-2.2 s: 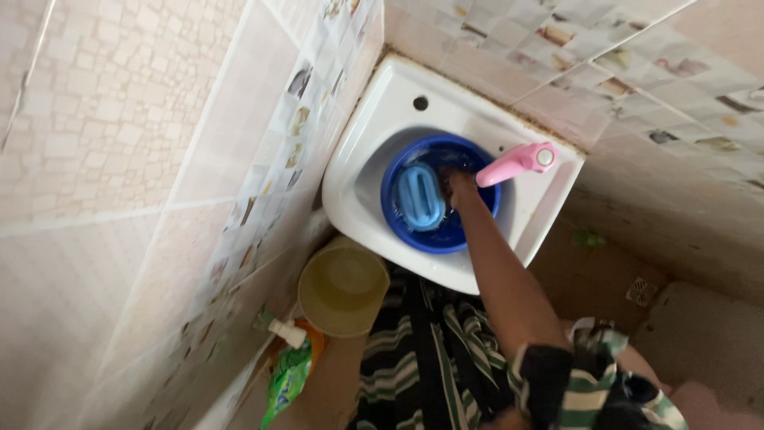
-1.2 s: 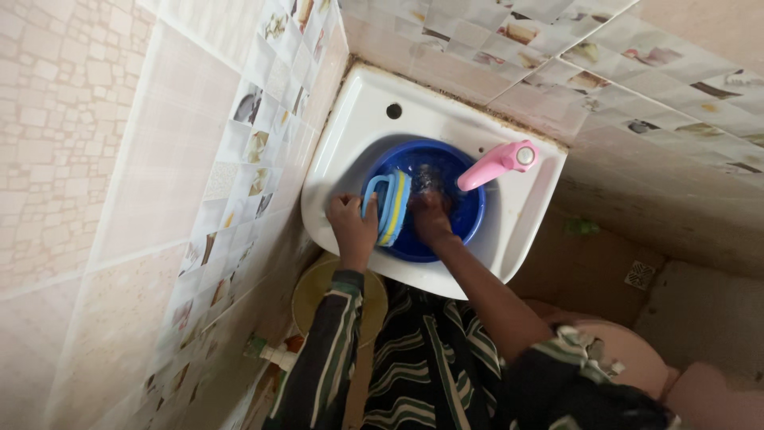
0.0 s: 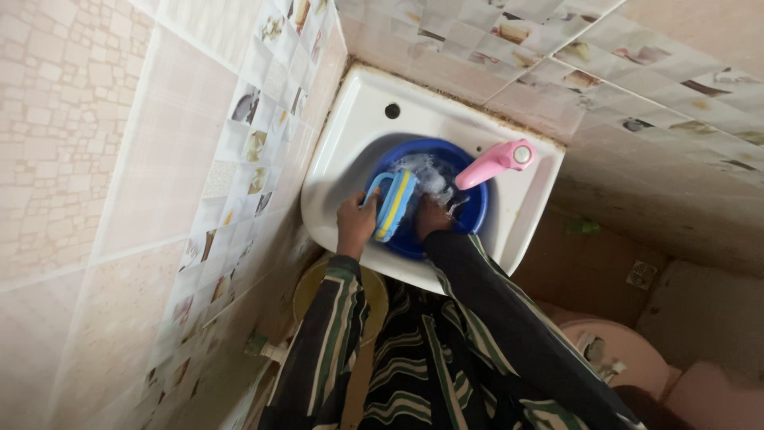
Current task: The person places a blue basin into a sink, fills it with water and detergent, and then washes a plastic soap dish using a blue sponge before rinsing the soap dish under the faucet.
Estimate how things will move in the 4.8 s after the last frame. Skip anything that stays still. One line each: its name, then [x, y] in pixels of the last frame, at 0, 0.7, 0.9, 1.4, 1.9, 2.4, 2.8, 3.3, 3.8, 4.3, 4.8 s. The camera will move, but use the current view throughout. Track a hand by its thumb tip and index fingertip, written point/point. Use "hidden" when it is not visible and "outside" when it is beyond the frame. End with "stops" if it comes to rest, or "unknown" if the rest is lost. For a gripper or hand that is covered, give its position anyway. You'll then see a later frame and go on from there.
blue and yellow scrub sponge with handle: [392, 204] [396, 200] [395, 200] [395, 199] [398, 200] [397, 192] [401, 188] [424, 185] stops
left hand: [377, 188]/[372, 196] [380, 187]/[379, 196] [379, 188]/[378, 199] [383, 188]/[383, 198] [384, 188]/[383, 200] [386, 180]/[383, 200] [392, 181]/[379, 186] [410, 274]/[389, 260] [420, 281]/[409, 268] [393, 221]/[370, 208] [388, 227]/[375, 211]
right hand: [416, 213]/[417, 208] [421, 211]/[424, 204] [417, 213]/[421, 207] [415, 219]/[415, 205] [477, 251]/[483, 238] [453, 223]/[458, 216] [421, 195]/[420, 185] [502, 318]/[500, 304] outside [444, 214]/[441, 209] [409, 224]/[410, 214]

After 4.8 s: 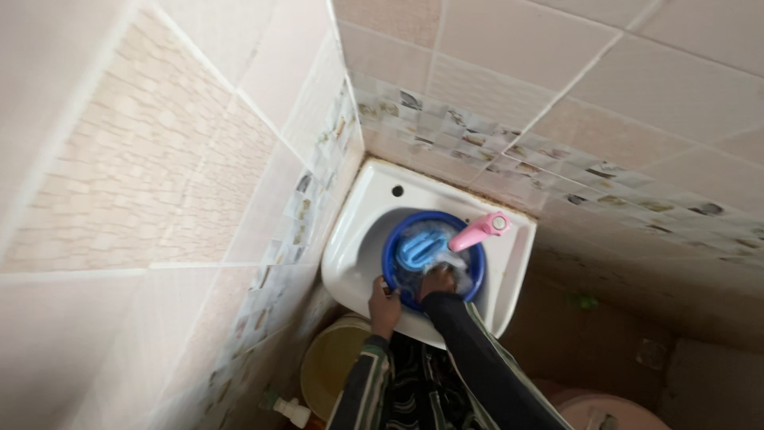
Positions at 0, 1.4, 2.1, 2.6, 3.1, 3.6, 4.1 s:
left hand: [396, 289]/[384, 275] [400, 289]/[383, 272] [480, 317]/[463, 313] [500, 405]/[493, 395] [559, 420]/[529, 392] outside outside
right hand: [415, 287]/[415, 279] [445, 271]/[461, 255] [458, 223]/[478, 205] [513, 187]/[505, 189] [464, 222]/[476, 215] [520, 189]/[519, 188] [509, 201]/[534, 195]

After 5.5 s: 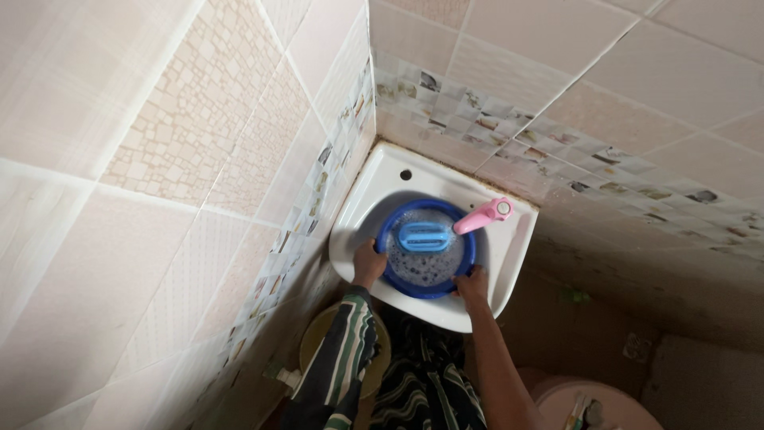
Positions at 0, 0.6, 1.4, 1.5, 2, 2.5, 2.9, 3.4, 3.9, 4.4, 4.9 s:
round blue plastic basin: [426, 248] [375, 252] [367, 269] [369, 270] [368, 269] [396, 250] [409, 242] [421, 228] stops
blue and yellow scrub sponge with handle: [425, 236] [425, 236] [356, 261] [358, 253] [407, 251] [411, 257] [415, 245] [421, 234] [419, 222] stops
left hand: [385, 252]/[376, 242] [336, 280]/[328, 270] [330, 302]/[324, 297] [329, 303]/[324, 297] [332, 304]/[326, 297] [357, 276]/[351, 271] [370, 266]/[363, 259] [383, 259]/[363, 239] [391, 292]/[368, 267] outside outside
right hand: [453, 275]/[464, 267] [418, 268]/[425, 255] [367, 280]/[364, 255] [363, 281]/[366, 261] [420, 240]/[400, 241] [404, 252]/[416, 264] [405, 254]/[419, 254] [414, 258]/[420, 240] [410, 278]/[415, 237] [331, 413]/[327, 380] outside

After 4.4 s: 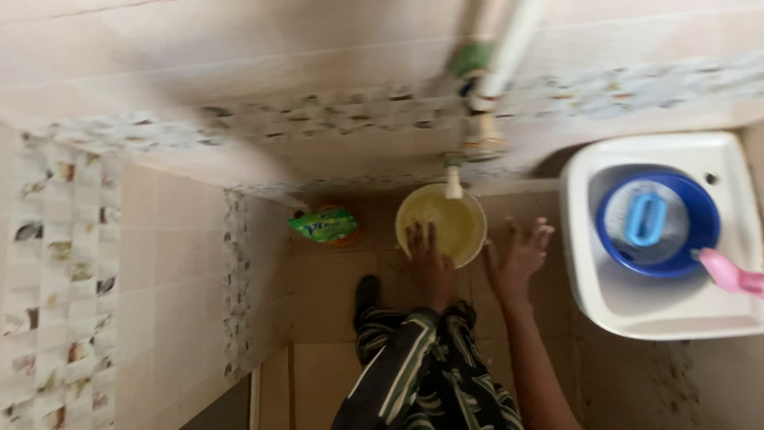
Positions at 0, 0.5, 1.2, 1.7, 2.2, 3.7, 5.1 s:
green Viva detergent bag: [325, 225] [325, 225] [393, 244] [395, 241] [470, 301] [515, 228] [545, 184]
left hand: [443, 254]/[431, 221] [331, 279]/[321, 256] [366, 235]/[367, 238] [361, 254]/[361, 256] [482, 400]/[476, 399] outside [695, 306]/outside
right hand: [485, 243]/[513, 220] [369, 270]/[377, 249] [380, 260]/[384, 236] [397, 271]/[420, 240] [498, 364]/[502, 331] [643, 308]/[606, 284] [589, 255]/[584, 243]

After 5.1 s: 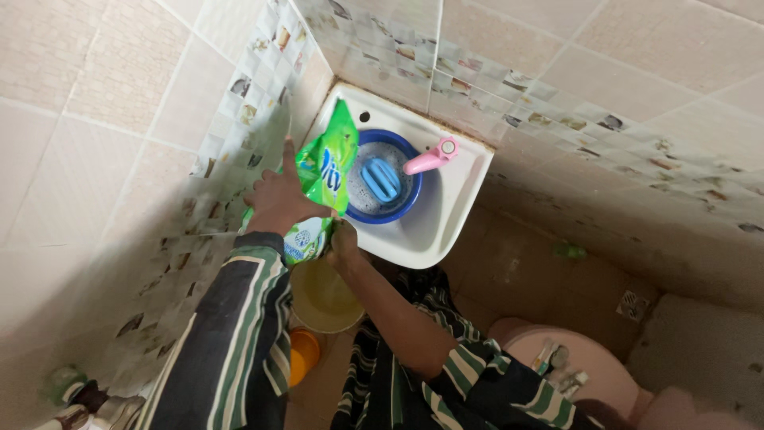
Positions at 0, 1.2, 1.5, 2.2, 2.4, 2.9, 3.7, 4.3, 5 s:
green Viva detergent bag: [318, 185] [335, 181] [341, 191] [353, 187] [355, 189] [361, 183] [338, 240] [271, 414] [249, 366]
left hand: [327, 222]/[286, 139] [299, 230]/[282, 187] [311, 233]/[295, 192] [315, 240]/[299, 202] [317, 240]/[301, 203] [322, 239]/[304, 204] [249, 334]/[260, 319] outside [183, 411]/[139, 428]
right hand: [338, 216]/[328, 213] [350, 206]/[342, 205] [343, 209]/[332, 206] [352, 209]/[342, 205] [353, 209]/[341, 208] [355, 202]/[342, 202] [336, 245]/[327, 235] outside [201, 381]/[174, 371]

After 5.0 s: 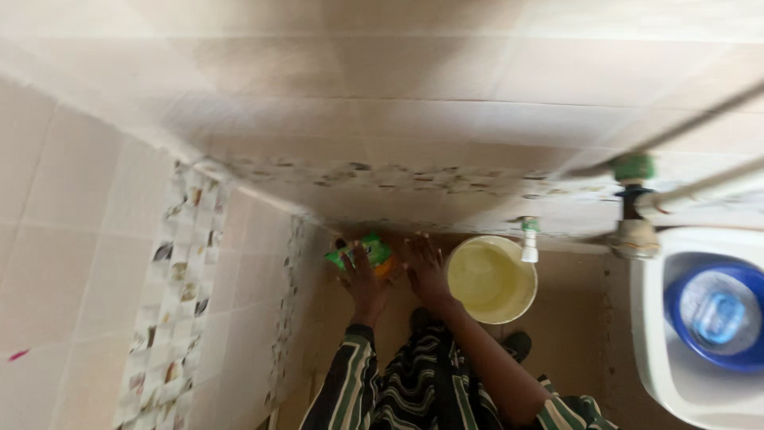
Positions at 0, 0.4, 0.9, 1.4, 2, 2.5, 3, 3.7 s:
blue and yellow scrub sponge with handle: [717, 318] [717, 318] [717, 318] [678, 300] [655, 297] [693, 290] [676, 269] [685, 267]
left hand: [390, 270]/[361, 245] [516, 314]/[512, 267] [633, 361]/[639, 304] [649, 305]/[666, 264] [626, 280]/[634, 254] [672, 303]/[692, 270] [655, 267]/[638, 263] [661, 258]/[647, 258]
right hand: [409, 267]/[409, 241] [530, 287]/[539, 260] [679, 351]/[700, 339] [651, 313]/[694, 307] [627, 305]/[675, 312] [677, 314]/[704, 289] [609, 316]/[621, 308] [603, 307]/[617, 304]

